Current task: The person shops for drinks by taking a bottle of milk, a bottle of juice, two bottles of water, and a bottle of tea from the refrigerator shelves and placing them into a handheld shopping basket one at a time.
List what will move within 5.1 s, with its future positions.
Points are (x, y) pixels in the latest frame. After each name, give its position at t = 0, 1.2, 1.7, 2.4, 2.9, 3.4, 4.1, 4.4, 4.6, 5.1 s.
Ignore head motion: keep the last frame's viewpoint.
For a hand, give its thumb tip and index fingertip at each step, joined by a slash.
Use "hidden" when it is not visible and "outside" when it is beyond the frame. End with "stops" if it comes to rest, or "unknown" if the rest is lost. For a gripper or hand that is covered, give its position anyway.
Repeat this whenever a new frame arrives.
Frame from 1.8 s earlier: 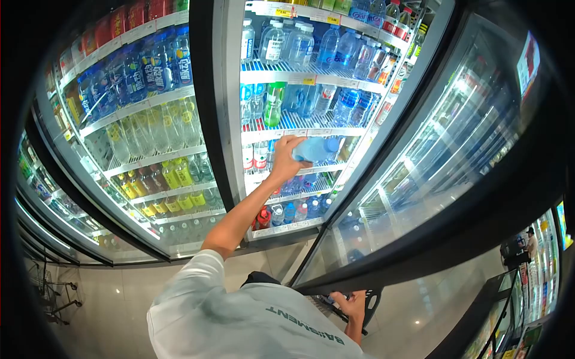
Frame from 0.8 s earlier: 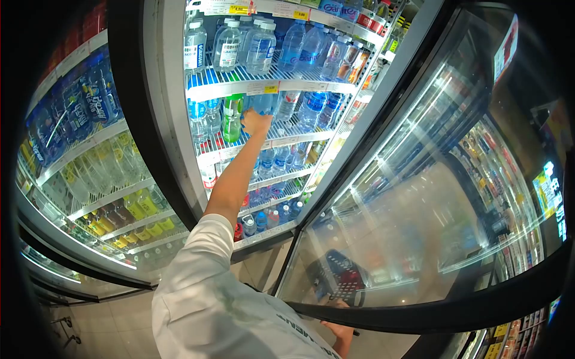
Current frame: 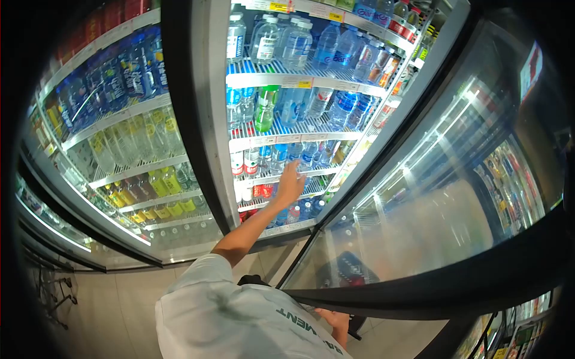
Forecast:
black-framed glass refrigerator door: (431, 193) (353, 142) stops
dark gray shopping basket: (350, 283) (350, 283) (350, 283) (345, 294) (344, 293) (349, 291) (350, 276) (352, 278) (355, 284) (349, 293)
green tea bottle with green cap: hidden hidden hidden (335, 276) (335, 276) (335, 276) (334, 283) (333, 285) (344, 288) (377, 310)
left hand: (303, 177)/(298, 162) (215, 333)/(217, 334) (232, 311)/(233, 312) (308, 322)/(304, 322) (335, 308)/(335, 310) (337, 286)/(333, 285) (332, 290)/(323, 290) (337, 283)/(332, 283) (338, 284)/(335, 284) (329, 289)/(324, 286)
right hand: (312, 309)/(318, 300) (322, 319)/(324, 315) (329, 334)/(338, 328) (360, 339)/(359, 339) (361, 335)/(361, 334) (374, 308)/(375, 308) (337, 279)/(337, 275) (337, 288)/(338, 287) (342, 292)/(343, 295) (374, 314)/(375, 315)

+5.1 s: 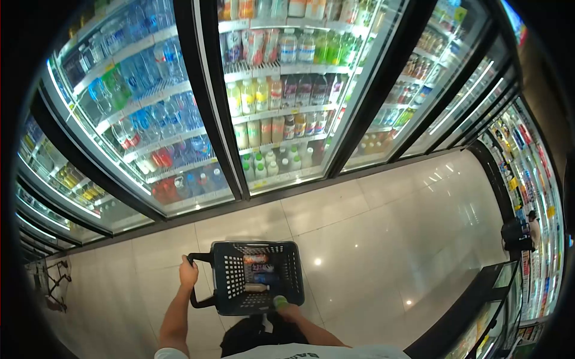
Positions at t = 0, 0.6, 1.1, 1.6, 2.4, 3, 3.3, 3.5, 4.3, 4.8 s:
green tea bottle with green cap: (282, 305) (290, 327) (346, 325) (391, 271) (396, 129) (401, 155) (407, 166) (415, 159) (463, 86) (422, 28)
black-framed glass refrigerator door: (409, 90) (409, 90) (409, 90) (409, 90) (409, 90) (417, 77) (412, 75) (425, 78) (479, 115) (481, 122)
left hand: (193, 263)/(186, 258) (212, 285)/(200, 265) (335, 331)/(341, 305) (392, 276)/(383, 265) (387, 144)/(378, 126) (391, 172)/(375, 152) (393, 174)/(383, 164) (399, 164)/(391, 158) (446, 99)/(440, 79) (418, 35)/(410, 24)
right hand: (275, 310)/(281, 311) (292, 331)/(303, 341) (348, 331)/(356, 322) (422, 269)/(419, 272) (413, 84)/(414, 82) (388, 68)/(397, 68) (390, 74)/(397, 73) (412, 89)/(416, 87) (482, 161)/(481, 157) (478, 177)/(478, 171)

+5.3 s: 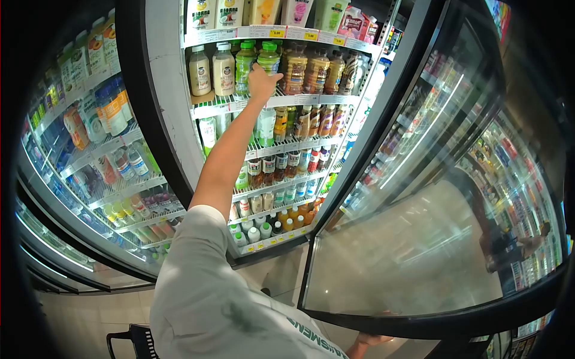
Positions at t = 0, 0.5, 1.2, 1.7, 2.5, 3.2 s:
dark gray shopping basket: (142, 342) (142, 342) (142, 342) (142, 342) (142, 342) (179, 354)
green tea bottle with green cap: (268, 65) (265, 79) hidden hidden hidden hidden
black-framed glass refrigerator door: (431, 197) (419, 185) (320, 161) (295, 184) (295, 184) hidden
left hand: (281, 76)/(258, 70) (240, 303)/(237, 296) outside outside outside (113, 354)/(112, 356)
right hand: (379, 337)/(396, 315) (367, 327)/(373, 307) (243, 279)/(250, 259) outside (184, 346)/(187, 346) (195, 354)/(198, 355)

